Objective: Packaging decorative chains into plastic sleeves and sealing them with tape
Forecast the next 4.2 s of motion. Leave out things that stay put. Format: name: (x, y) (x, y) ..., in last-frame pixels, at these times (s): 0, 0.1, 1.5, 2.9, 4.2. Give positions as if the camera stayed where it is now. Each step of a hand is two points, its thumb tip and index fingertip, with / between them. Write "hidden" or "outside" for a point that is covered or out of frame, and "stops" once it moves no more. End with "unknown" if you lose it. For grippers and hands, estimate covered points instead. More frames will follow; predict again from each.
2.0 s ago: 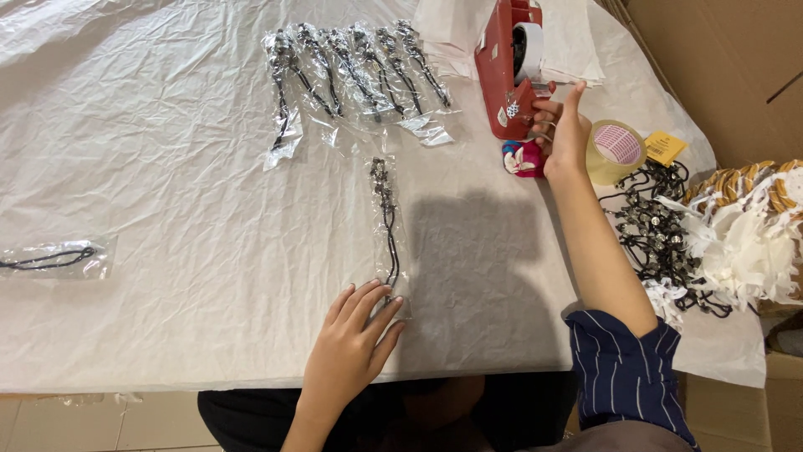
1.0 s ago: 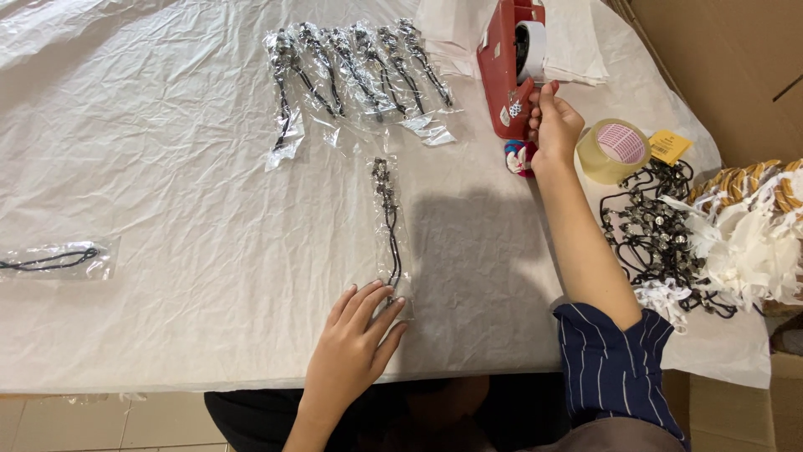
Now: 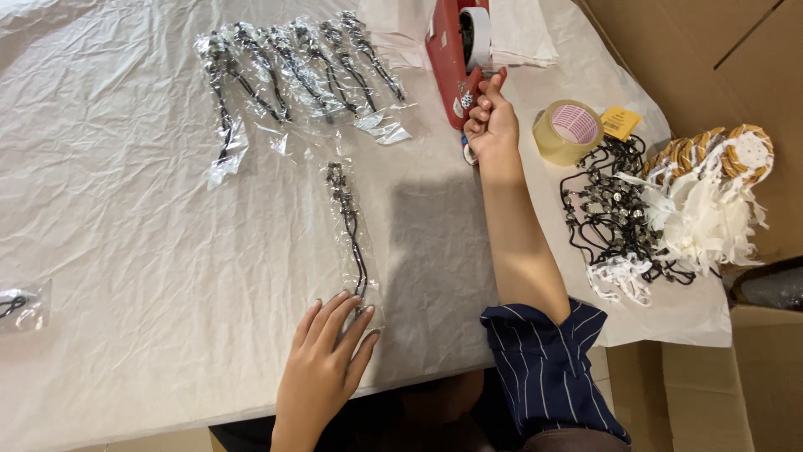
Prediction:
right hand: (496, 73)/(485, 85) (494, 75)/(485, 85) (500, 25)/(448, 38) (380, 253)/(380, 255) (369, 287)/(376, 262)

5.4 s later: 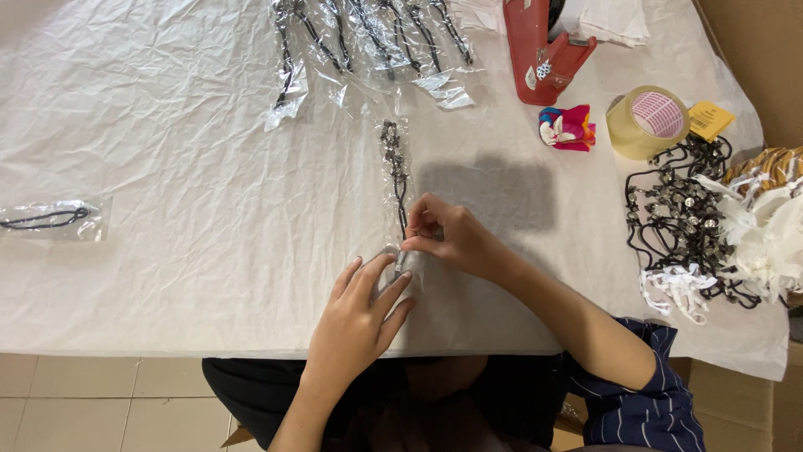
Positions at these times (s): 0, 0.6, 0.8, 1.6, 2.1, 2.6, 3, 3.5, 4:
black chain in clear plastic sleeve: (399, 201) (399, 201) (399, 201) (399, 201) (399, 201) (397, 208) (404, 266) (337, 262) (362, 262)
left hand: (411, 299)/(409, 277) (410, 300)/(409, 276) (411, 300)/(409, 276) (411, 300)/(409, 275) (414, 300)/(410, 278) (409, 304)/(407, 285) (363, 335)/(369, 318) (206, 289)/(241, 281) (294, 295)/(294, 292)
right hand: (403, 248)/(415, 231) (403, 248)/(415, 233) (401, 248)/(414, 236) (405, 230)/(415, 217) (408, 240)/(410, 218) (424, 223)/(419, 202) (408, 248)/(391, 228) (421, 251)/(413, 244) (439, 228)/(438, 224)

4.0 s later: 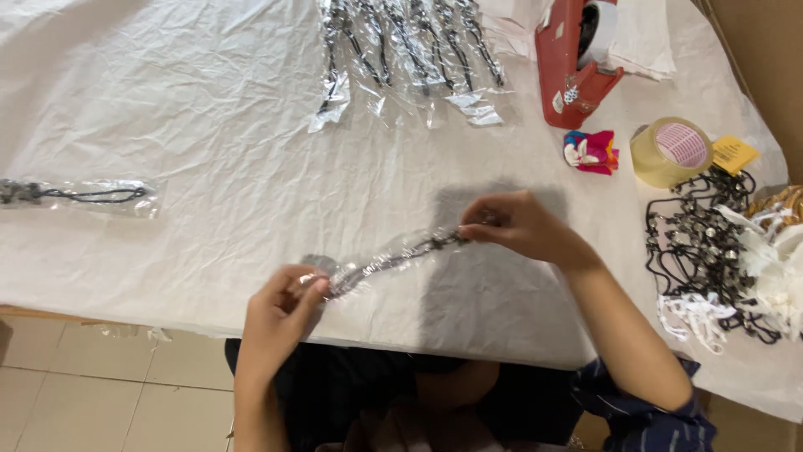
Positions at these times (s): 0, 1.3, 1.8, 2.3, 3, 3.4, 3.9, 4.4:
black chain in clear plastic sleeve: (389, 260) (111, 159) (61, 162) (61, 172) (97, 158) stops
black chain in clear plastic sleeve: (331, 62) (331, 62) (331, 62) (331, 62) (331, 62) (331, 62) (331, 62) (394, 154)
left hand: (324, 284)/(324, 282) (68, 158)/(59, 169) (34, 192)/(8, 181) (41, 180)/(12, 161) (39, 175)/(9, 145) (35, 141)/outside (327, 130)/(314, 84) (445, 226)/(437, 217)
right hand: (464, 233)/(463, 230) (176, 176)/(175, 152) (146, 162)/(116, 145) (169, 171)/(134, 173) (161, 162)/(131, 155) (356, 141)/(343, 110) (553, 122)/(557, 103) (465, 239)/(460, 202)

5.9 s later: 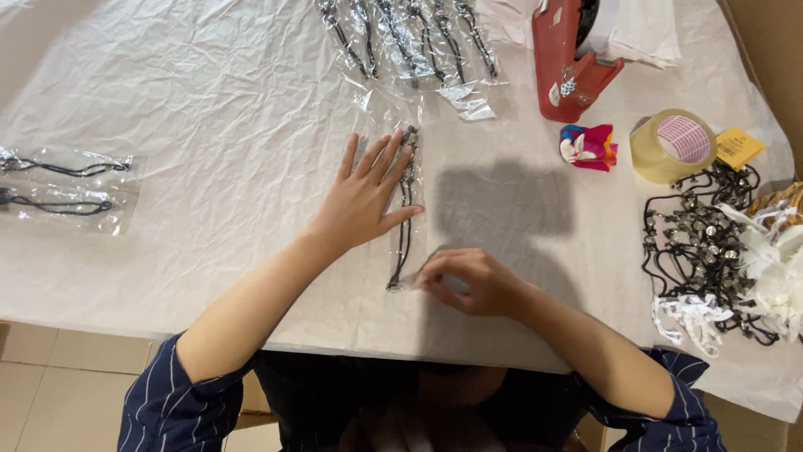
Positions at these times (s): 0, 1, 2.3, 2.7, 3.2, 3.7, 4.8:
black chain in clear plastic sleeve: (406, 213) (415, 213) (414, 206) (412, 203) (412, 200) stops
left hand: (427, 211)/(412, 149) (403, 297)/(421, 276) (423, 261)/(430, 262) (430, 259)/(425, 260) (429, 250)/(428, 252) (418, 262)/(409, 252) (408, 279)/(408, 269)
right hand: (424, 284)/(421, 285) (436, 304)/(427, 304) (447, 279)/(463, 266) (435, 271)/(440, 242) (432, 268)/(434, 247) (429, 271)/(425, 271) (422, 279)/(422, 266)

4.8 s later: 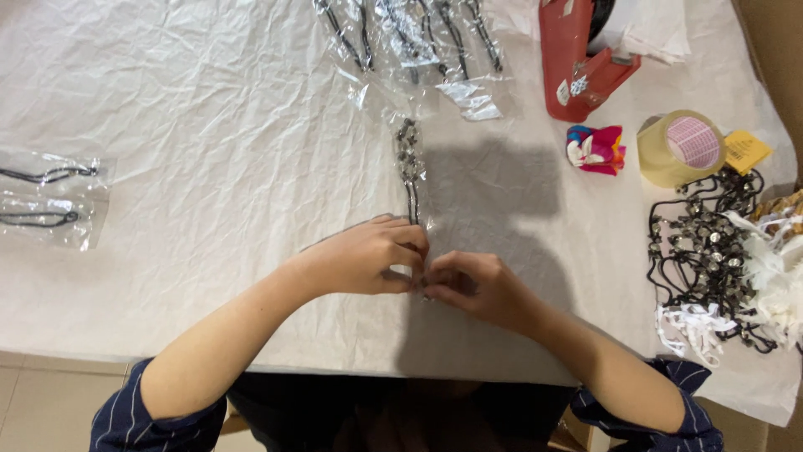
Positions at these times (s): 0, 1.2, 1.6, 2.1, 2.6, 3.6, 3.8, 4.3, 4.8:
black chain in clear plastic sleeve: (412, 198) (412, 202) (412, 202) (410, 201) (411, 202) (431, 242) (439, 281) (439, 278) (420, 217)
left hand: (414, 289)/(413, 279) (419, 282)/(417, 262) (418, 282)/(416, 274) (415, 306)/(416, 267) (413, 315)/(412, 273) (420, 353)/(421, 295) (404, 378)/(450, 305) (405, 376)/(461, 278) (409, 328)/(434, 225)
right hand: (430, 291)/(429, 277) (433, 269)/(437, 257) (425, 292)/(430, 290) (423, 312)/(425, 280) (426, 316)/(426, 281) (464, 232)/(452, 211) (461, 235)/(449, 196) (460, 231)/(457, 186) (644, 22)/(640, 42)

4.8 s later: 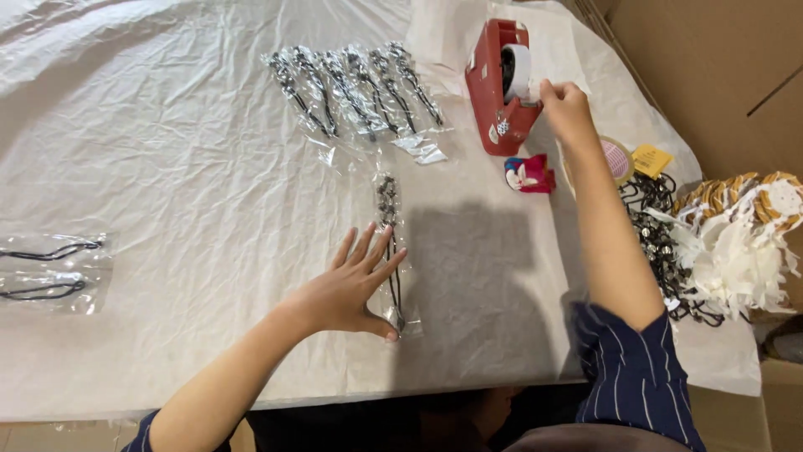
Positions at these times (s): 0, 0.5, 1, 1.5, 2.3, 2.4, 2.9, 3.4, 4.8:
right hand: (540, 78)/(543, 92) (524, 92)/(527, 97) (535, 89)/(532, 94) (534, 98)/(535, 104) (555, 106)/(528, 111) (553, 111)/(525, 119) (531, 99)/(523, 108) (536, 97)/(527, 106) (531, 106)/(519, 118)

